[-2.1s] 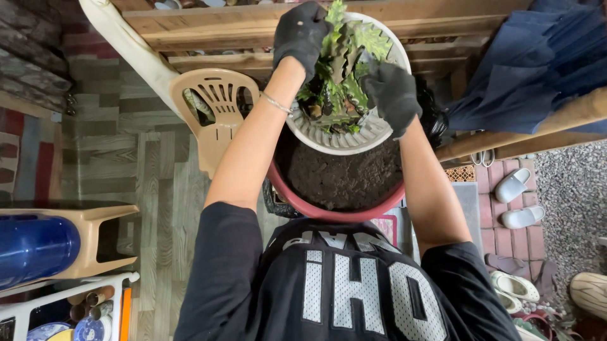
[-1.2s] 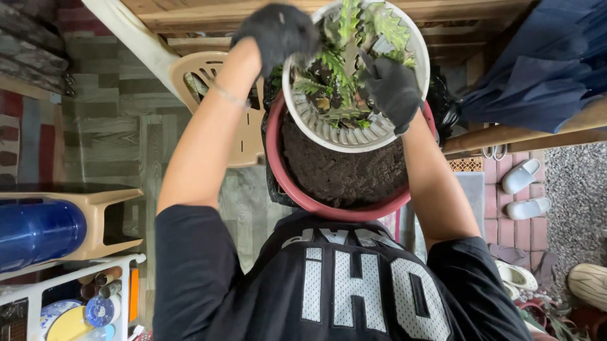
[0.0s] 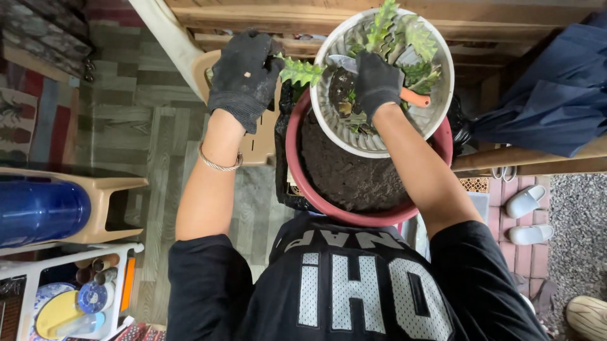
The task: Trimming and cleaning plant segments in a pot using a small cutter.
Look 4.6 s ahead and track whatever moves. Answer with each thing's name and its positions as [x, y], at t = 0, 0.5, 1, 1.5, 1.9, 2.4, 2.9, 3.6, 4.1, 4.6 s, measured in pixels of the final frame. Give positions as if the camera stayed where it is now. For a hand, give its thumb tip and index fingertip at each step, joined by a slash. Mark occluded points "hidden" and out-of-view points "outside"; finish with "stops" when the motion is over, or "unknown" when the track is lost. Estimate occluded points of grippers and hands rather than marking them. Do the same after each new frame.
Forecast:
orange-handled knife: [379, 81] [407, 90] [438, 80] [400, 128] [395, 124] [389, 119] [399, 120] [403, 124] [400, 127] [409, 145]
green cactus cutting: [300, 71] [333, 74] [355, 93] [374, 78] [362, 70] [367, 72] [369, 70] [380, 71] stops
branching cactus plant: [394, 52] [382, 61] [398, 70] [402, 78] stops
left hand: [276, 60]/[274, 52] [317, 56]/[324, 54] [359, 49]/[376, 35] [353, 100]/[363, 95] [359, 95]/[355, 91] [362, 99]/[356, 92] [367, 98]/[362, 86] [375, 97]/[371, 87] [374, 91]/[365, 80] [375, 93]/[365, 82]
right hand: [363, 72]/[361, 62] [387, 73]/[383, 68] [428, 72]/[427, 69] [371, 127]/[361, 115] [411, 108]/[419, 82] [385, 128]/[385, 98] [394, 119]/[395, 93] [393, 130]/[392, 102] [387, 135]/[392, 100] [386, 131]/[390, 100]

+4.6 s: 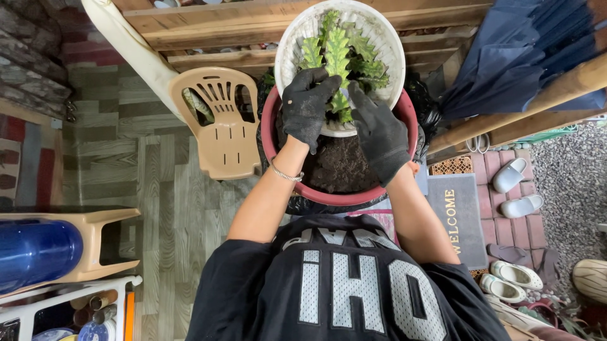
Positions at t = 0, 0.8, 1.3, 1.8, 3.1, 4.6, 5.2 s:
orange-handled knife: [377, 125] [368, 134] [369, 138] [360, 111] [353, 124] [361, 101] [363, 123]
green cactus cutting: [337, 57] [342, 53] [334, 51] [321, 46] [321, 55] [335, 62] [335, 64]
left hand: [338, 81]/[328, 73] [339, 77]/[334, 66] [328, 74]/[326, 65] [324, 69]/[317, 61] [316, 81]/[314, 71] [328, 87]/[328, 80] [323, 88]/[324, 77]
right hand: [354, 116]/[351, 85] [368, 116]/[356, 91] [370, 118]/[355, 94] [355, 110]/[349, 82] [352, 102]/[336, 78] [350, 91]/[347, 63] [362, 100]/[347, 73]

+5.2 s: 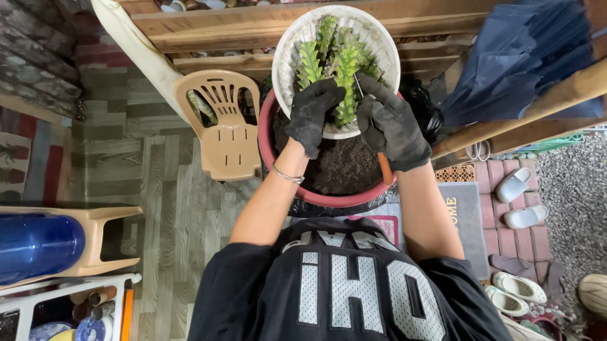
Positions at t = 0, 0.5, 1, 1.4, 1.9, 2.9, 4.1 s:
orange-handled knife: [374, 129] [369, 125] [373, 109] [373, 107] [371, 118] [378, 122] [374, 106]
right hand: [374, 107]/[360, 79] [369, 100]/[357, 75] [360, 98]/[359, 71] [364, 100]/[361, 63] [365, 92]/[362, 66] [375, 97]/[367, 70] [374, 98]/[370, 64]

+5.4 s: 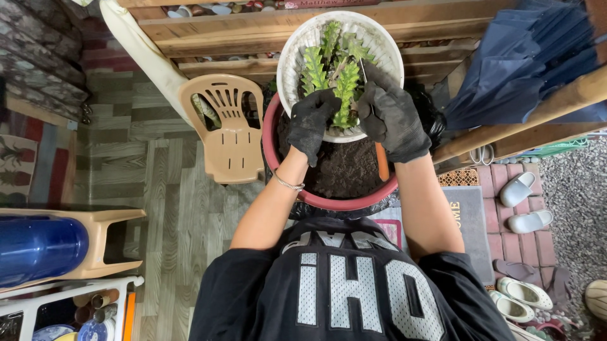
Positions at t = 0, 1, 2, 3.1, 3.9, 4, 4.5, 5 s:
orange-handled knife: [374, 121] [382, 112] [368, 102] [364, 101] [364, 100] [372, 100] [365, 102] [364, 103]
left hand: [334, 102]/[336, 92] [332, 104]/[333, 94] [335, 100]/[339, 99] [334, 92]/[331, 90] [333, 86]/[330, 82] [327, 83]/[326, 80] [336, 88]/[338, 85] [338, 75]/[336, 68]
right hand: [375, 91]/[365, 65] [375, 85]/[371, 60] [357, 108]/[365, 102] [355, 109]/[366, 104] [359, 106]/[368, 101] [361, 109]/[365, 104] [354, 110]/[363, 107] [353, 112]/[364, 108]

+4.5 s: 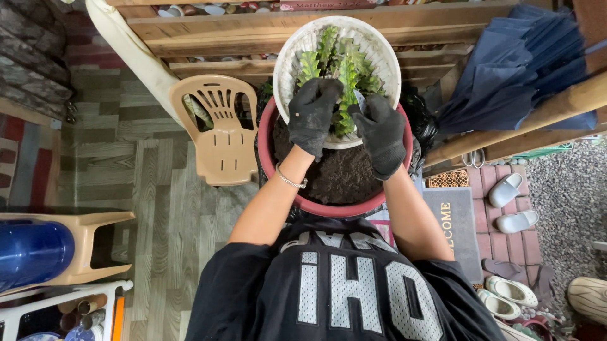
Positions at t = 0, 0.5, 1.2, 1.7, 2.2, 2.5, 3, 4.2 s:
green cactus cutting: [347, 81] [346, 84] [346, 87] [353, 81] [351, 81] [347, 81] [334, 83] [352, 83]
left hand: [334, 89]/[336, 86] [337, 76]/[335, 70] [334, 78]/[332, 74] [345, 103]/[343, 104] [340, 102]/[339, 105] [341, 109]/[340, 109] [326, 113]/[328, 112] [341, 111]/[334, 103]
right hand: [352, 112]/[361, 109] [351, 113]/[362, 110] [355, 114]/[363, 107] [357, 113]/[363, 110] [357, 111]/[363, 109] [353, 109]/[358, 106] [344, 112]/[346, 109] [357, 101]/[355, 98]

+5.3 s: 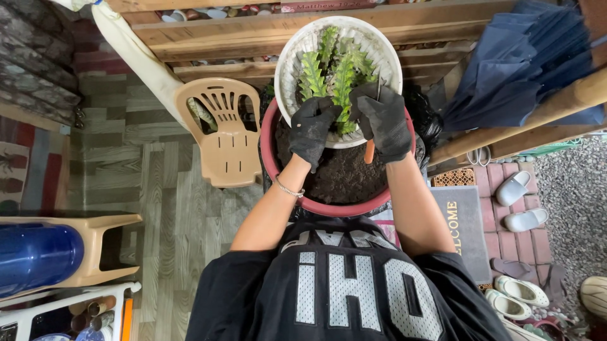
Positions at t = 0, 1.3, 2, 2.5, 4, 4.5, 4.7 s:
orange-handled knife: [374, 121] [379, 109] [384, 99] [379, 92] [367, 91] [359, 101] [358, 102]
green cactus cutting: [343, 81] [348, 79] [351, 81] [350, 85] [344, 92] [342, 96] [341, 97]
left hand: [337, 110]/[334, 103] [343, 109]/[339, 102] [341, 111]/[339, 105] [335, 113]/[334, 104] [332, 95]/[327, 79] [331, 90]/[332, 82] [329, 91]/[331, 84]
right hand: [360, 100]/[354, 98] [371, 90]/[365, 84] [375, 82]/[373, 89] [363, 88]/[363, 79] [348, 95]/[362, 85] [347, 105]/[360, 88] [347, 104]/[359, 90]

